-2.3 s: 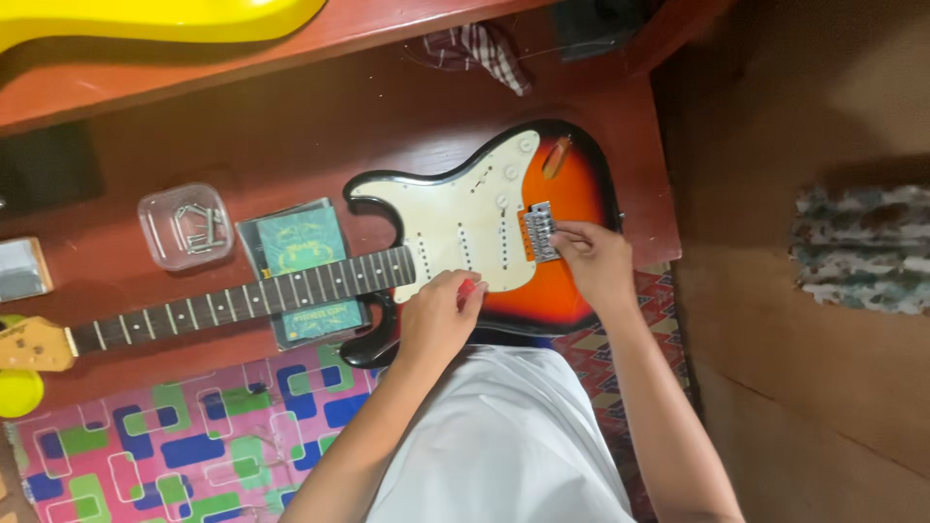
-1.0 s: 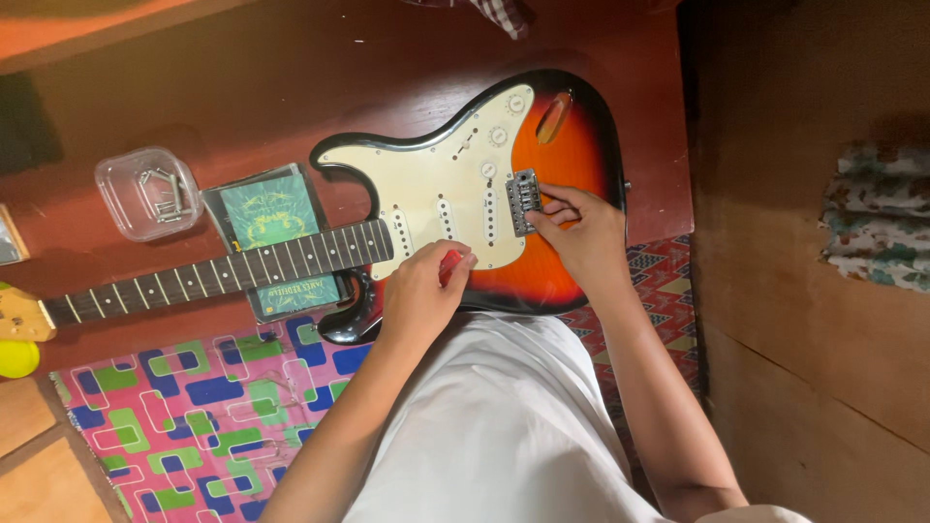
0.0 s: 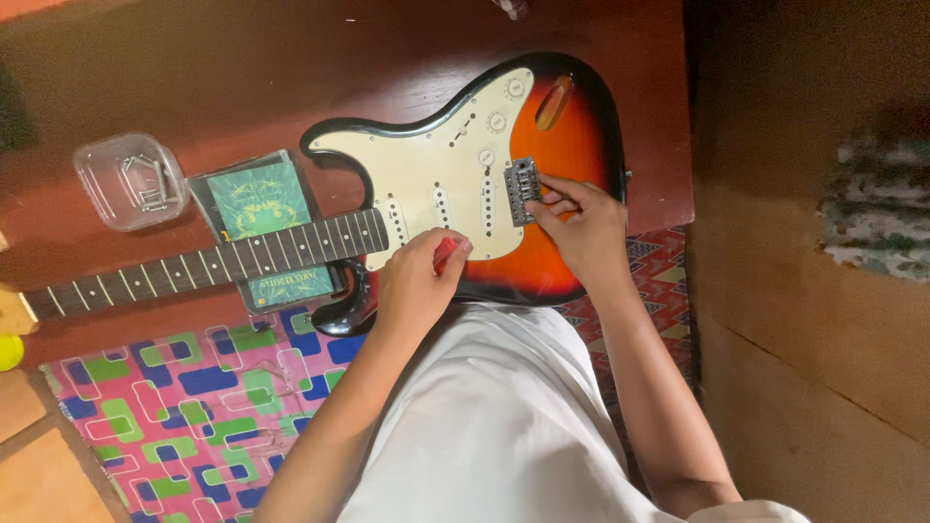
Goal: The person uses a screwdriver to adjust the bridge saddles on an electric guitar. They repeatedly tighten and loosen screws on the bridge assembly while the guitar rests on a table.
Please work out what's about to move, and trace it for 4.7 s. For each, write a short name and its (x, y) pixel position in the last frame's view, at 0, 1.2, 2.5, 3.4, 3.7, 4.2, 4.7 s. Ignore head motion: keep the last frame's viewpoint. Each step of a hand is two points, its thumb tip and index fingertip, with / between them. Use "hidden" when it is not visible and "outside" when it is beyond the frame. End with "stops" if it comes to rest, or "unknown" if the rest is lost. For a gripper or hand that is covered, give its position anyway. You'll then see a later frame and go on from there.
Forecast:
red-handled screwdriver: (446, 250) (446, 254) hidden (458, 282) (523, 307) (547, 266) (539, 261)
left hand: (463, 247)/(464, 244) (465, 251)/(463, 244) (465, 273)/(484, 247) (459, 279)/(481, 243) (510, 306)/(528, 247) (465, 217)/(486, 184) (459, 220)/(481, 187)
right hand: (531, 209)/(541, 177) (529, 209)/(541, 176) (511, 200)/(492, 185) (511, 307)/(480, 273) (516, 312)/(510, 312) (558, 265)/(543, 265) (551, 258)/(538, 261)

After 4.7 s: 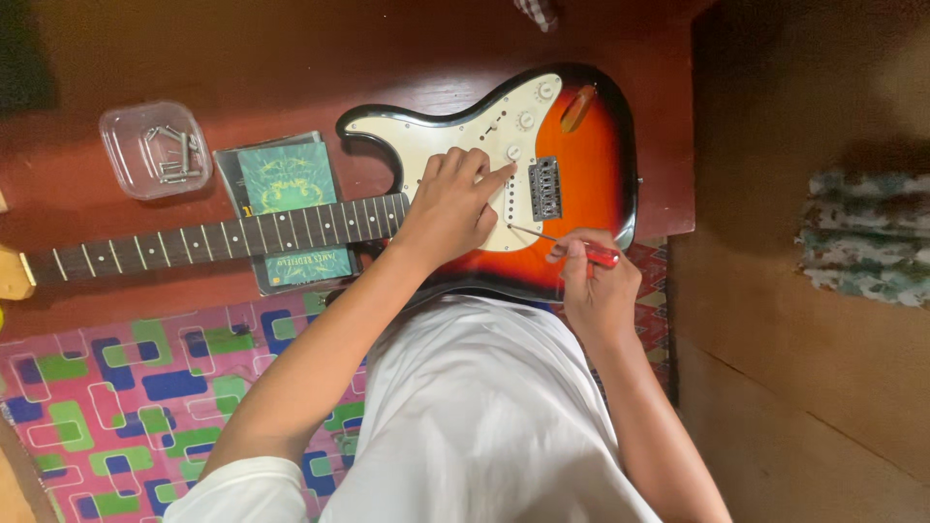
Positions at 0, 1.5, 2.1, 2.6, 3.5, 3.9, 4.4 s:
red-handled screwdriver: (564, 244) (554, 227) (550, 242) (550, 238) (549, 235) (559, 242) (548, 248)
right hand: (576, 241)/(561, 245) (556, 255)/(577, 231) (558, 264)/(576, 246) (551, 253)/(590, 249) (559, 262)/(580, 248) (568, 250)/(623, 256) (564, 263)/(595, 256)

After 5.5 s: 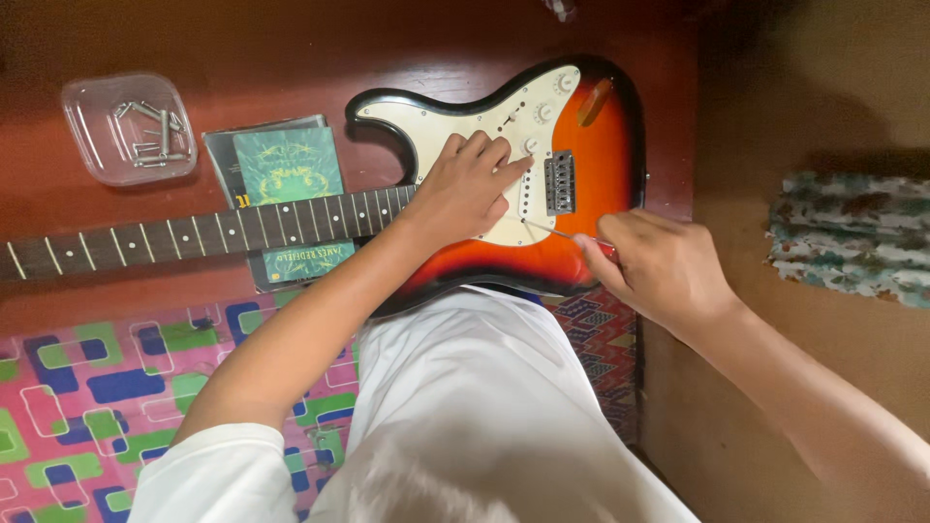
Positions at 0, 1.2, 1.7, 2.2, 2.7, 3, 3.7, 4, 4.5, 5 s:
red-handled screwdriver: (583, 241) (611, 223) (589, 157) (590, 158) (585, 160) (585, 151) (584, 160) (583, 159) (585, 169) (579, 147)
left hand: (499, 196)/(526, 168) (521, 222)/(510, 155) (520, 217)/(513, 159) (519, 219)/(516, 161) (519, 220)/(516, 161) (518, 218)/(509, 178) (518, 223)/(502, 182) (521, 222)/(504, 180) (519, 222)/(501, 182) (517, 223)/(505, 174)
right hand: (580, 247)/(615, 255) (634, 207)/(613, 210) (617, 154)/(608, 153) (620, 150)/(609, 152) (603, 152)/(600, 151) (597, 148)/(613, 120) (590, 170)/(635, 161) (587, 177)/(604, 162) (608, 186)/(614, 166) (589, 148)/(618, 121)

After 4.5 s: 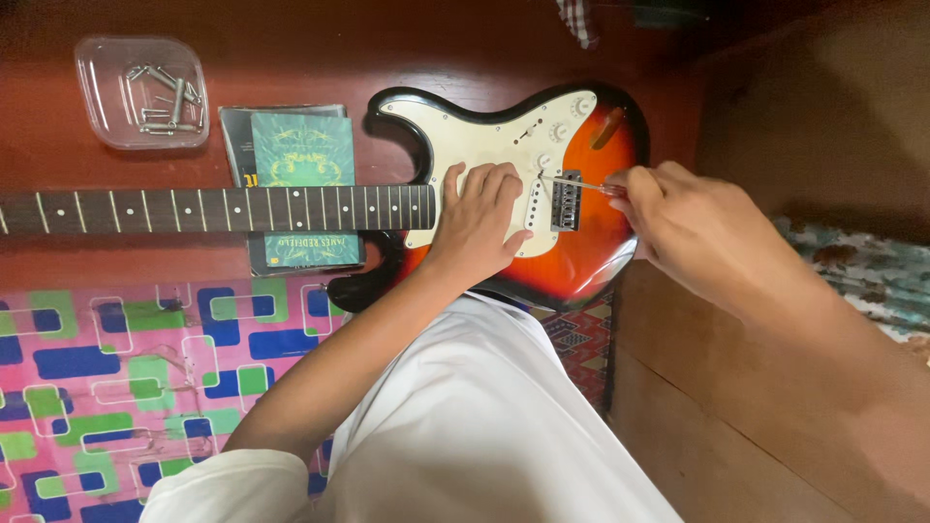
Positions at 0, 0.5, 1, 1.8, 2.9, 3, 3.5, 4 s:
red-handled screwdriver: (604, 189) (601, 168) (607, 169) (664, 200) (660, 234) (616, 232) (523, 265) (616, 241)
left hand: (527, 234)/(516, 193) (525, 234)/(520, 185) (521, 233)/(519, 181) (528, 230)/(544, 179) (458, 212)/(462, 196) (459, 218)/(461, 188) (459, 219)/(462, 193) (456, 228)/(455, 172)
right hand: (625, 208)/(632, 189) (611, 170)/(641, 148) (612, 179)/(671, 172) (701, 209)/(678, 249) (604, 263)/(610, 257) (584, 255)/(578, 249) (543, 263)/(529, 228) (580, 255)/(572, 242)

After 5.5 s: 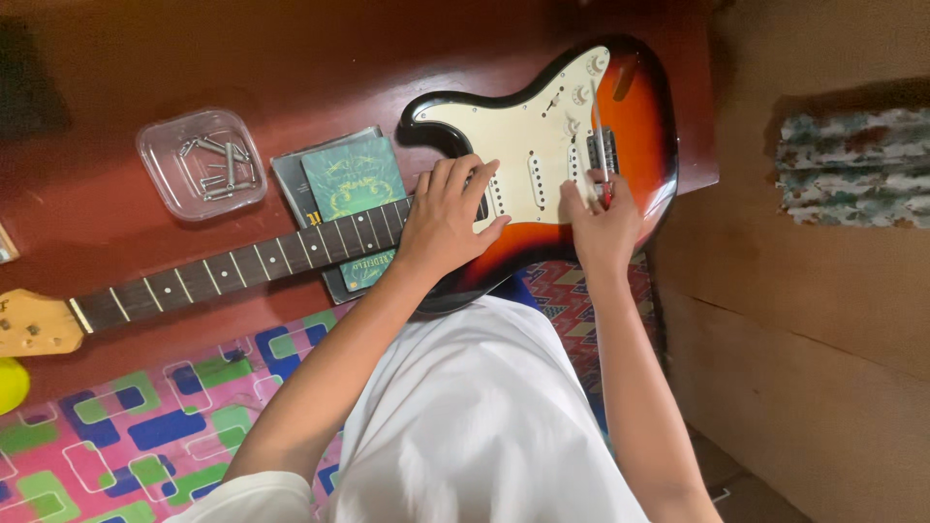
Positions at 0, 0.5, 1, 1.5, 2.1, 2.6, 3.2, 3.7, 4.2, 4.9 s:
red-handled screwdriver: (603, 157) (605, 144) (556, 146) (577, 144) (589, 170) (602, 189) (685, 171) (685, 151) (657, 142) (644, 142)
left hand: (502, 220)/(495, 165) (500, 221)/(494, 166) (501, 218)/(490, 157) (503, 187)/(530, 160) (506, 227)/(494, 169) (565, 226)/(578, 208) (558, 182)/(585, 147) (559, 181)/(580, 146) (597, 183)/(604, 150) (599, 189)/(599, 154)
right hand: (564, 188)/(591, 175) (593, 182)/(593, 172) (578, 174)/(570, 153) (589, 183)/(578, 148) (569, 212)/(583, 200) (605, 221)/(592, 208) (668, 196)/(656, 187) (671, 179)/(662, 170) (658, 170)/(643, 166) (649, 164)/(635, 152)

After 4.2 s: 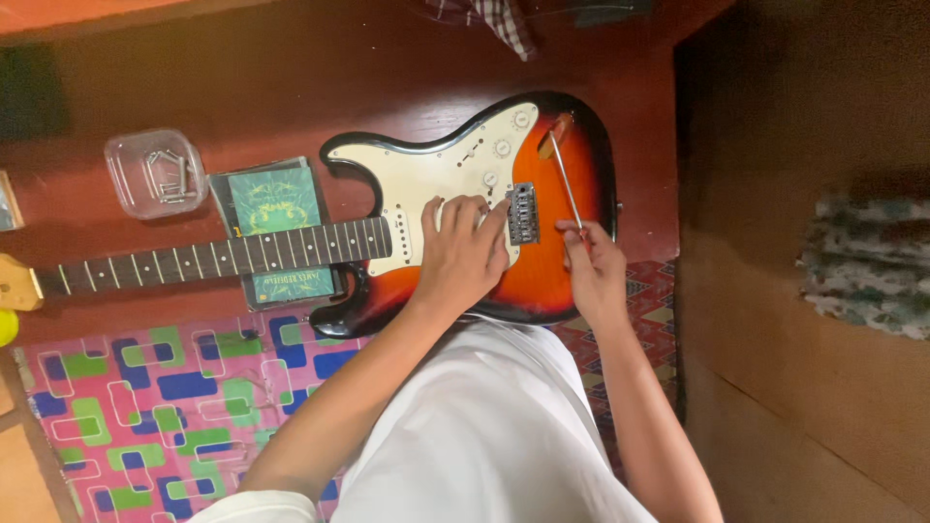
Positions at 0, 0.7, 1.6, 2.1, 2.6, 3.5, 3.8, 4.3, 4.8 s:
red-handled screwdriver: (573, 203) (558, 202) (552, 196) (554, 197) (554, 198) (551, 196) (551, 197) (555, 197) (475, 224)
left hand: (497, 236)/(507, 205) (501, 243)/(500, 208) (498, 246)/(511, 224) (497, 246)/(510, 226) (499, 247)/(510, 226) (496, 247)/(509, 225) (496, 246)/(509, 225) (496, 247)/(509, 226) (401, 273)/(394, 229)
right hand: (570, 232)/(557, 226) (559, 225)/(551, 210) (554, 224)/(545, 207) (555, 220)/(546, 205) (557, 223)/(546, 206) (554, 224)/(545, 208) (553, 224)/(546, 207) (555, 223)/(547, 208) (475, 242)/(466, 236)

